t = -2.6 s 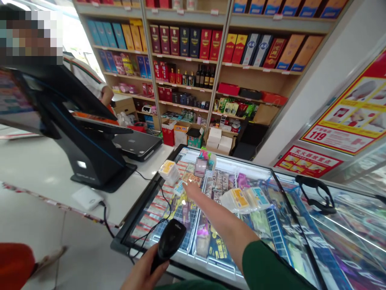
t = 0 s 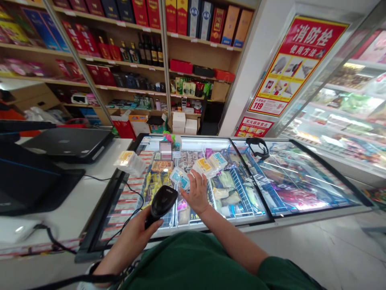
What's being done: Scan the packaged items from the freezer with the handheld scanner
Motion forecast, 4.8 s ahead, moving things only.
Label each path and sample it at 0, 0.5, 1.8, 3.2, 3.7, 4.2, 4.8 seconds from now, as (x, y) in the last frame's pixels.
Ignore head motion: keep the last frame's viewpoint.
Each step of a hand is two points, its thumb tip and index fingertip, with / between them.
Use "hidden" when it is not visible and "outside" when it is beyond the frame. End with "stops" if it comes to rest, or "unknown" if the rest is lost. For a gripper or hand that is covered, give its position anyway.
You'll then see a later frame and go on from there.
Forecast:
black handheld barcode scanner: (163, 201) (166, 200) (168, 199) (147, 199) (104, 216) (83, 231) (103, 225)
clear packet with blue label: (180, 178) (181, 178) (182, 177) (200, 165) stops
clear packet with yellow label: (125, 158) (125, 158) (125, 158) (125, 158) (125, 158) (122, 158) (140, 164)
left hand: (163, 217)/(162, 210) (166, 216)/(164, 209) (169, 215)/(167, 207) (149, 214)/(148, 210) (110, 230)/(110, 222) (90, 244)/(93, 237) (108, 238)/(111, 226)
right hand: (181, 188)/(187, 175) (181, 187)/(188, 175) (183, 187)/(190, 174) (195, 168)/(196, 169) (131, 168)/(135, 173) (118, 160)/(116, 166) (144, 163)/(145, 167)

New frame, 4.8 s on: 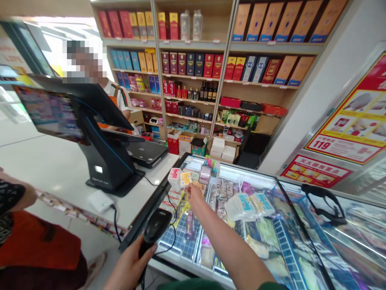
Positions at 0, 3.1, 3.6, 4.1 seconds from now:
black handheld barcode scanner: (157, 225) (157, 220) (136, 231) (142, 229)
clear packet with yellow label: (186, 179) (219, 206) stops
left hand: (159, 239)/(159, 228) (159, 237)/(159, 228) (139, 248)/(140, 239) (144, 248)/(143, 241)
right hand: (189, 180)/(189, 183) (190, 187)/(191, 192) unknown

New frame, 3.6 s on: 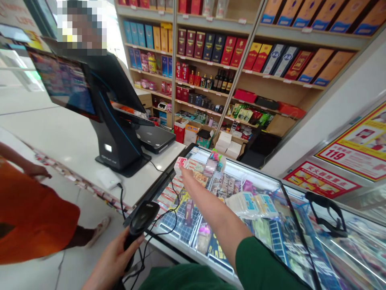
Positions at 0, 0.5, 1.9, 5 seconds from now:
black handheld barcode scanner: (144, 217) (149, 216) (203, 221) (174, 209)
clear packet with purple label: hidden hidden (195, 171) (181, 164)
left hand: (146, 234)/(146, 225) (151, 236)/(149, 227) (201, 238)/(197, 230) (166, 224)/(168, 207)

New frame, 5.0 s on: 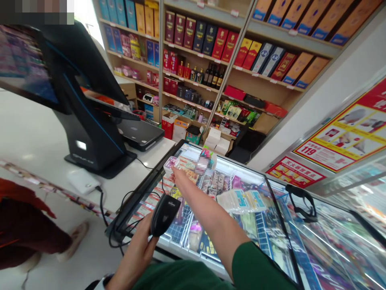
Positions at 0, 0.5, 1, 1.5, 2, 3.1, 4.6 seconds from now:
black handheld barcode scanner: (165, 214) (160, 212) (155, 213) (157, 214) (168, 214) (207, 231) (196, 217)
clear packet with purple label: (171, 164) (174, 162) (174, 162) (177, 164) (208, 191) (247, 220) (232, 210)
left hand: (156, 232)/(158, 212) (155, 230)/(157, 211) (152, 231)/(152, 210) (153, 232)/(154, 213) (166, 232)/(166, 216) (201, 249)/(202, 234) (191, 235)/(191, 220)
right hand: (171, 165)/(173, 169) (168, 163)/(184, 160) (167, 166)/(180, 159) (172, 170)/(181, 163) (203, 192)/(202, 192) (231, 215)/(222, 210) (218, 214)/(222, 214)

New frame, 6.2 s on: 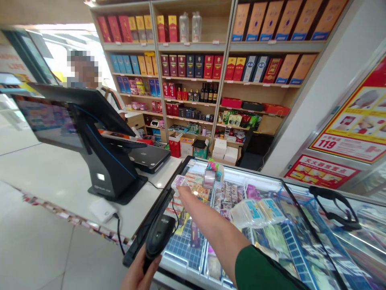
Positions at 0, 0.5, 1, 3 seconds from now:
black handheld barcode scanner: (160, 234) (159, 237) (173, 231) (200, 225)
clear packet with purple label: hidden hidden (205, 197) (236, 218)
left hand: (159, 255)/(159, 240) (158, 260)/(158, 243) (171, 253)/(170, 237) (199, 246)/(195, 233)

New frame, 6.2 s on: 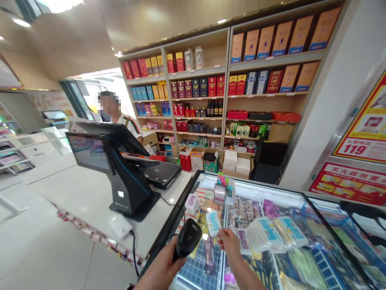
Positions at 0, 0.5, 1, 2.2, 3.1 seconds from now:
black handheld barcode scanner: (188, 238) (201, 243) (201, 255) (210, 254) (209, 252)
clear packet with blue label: (213, 222) (217, 233) (223, 247) (229, 236) (227, 235)
left hand: (186, 258)/(190, 239) (194, 266)/(201, 247) (191, 277)/(200, 257) (205, 270)/(207, 261) (204, 267)/(206, 255)

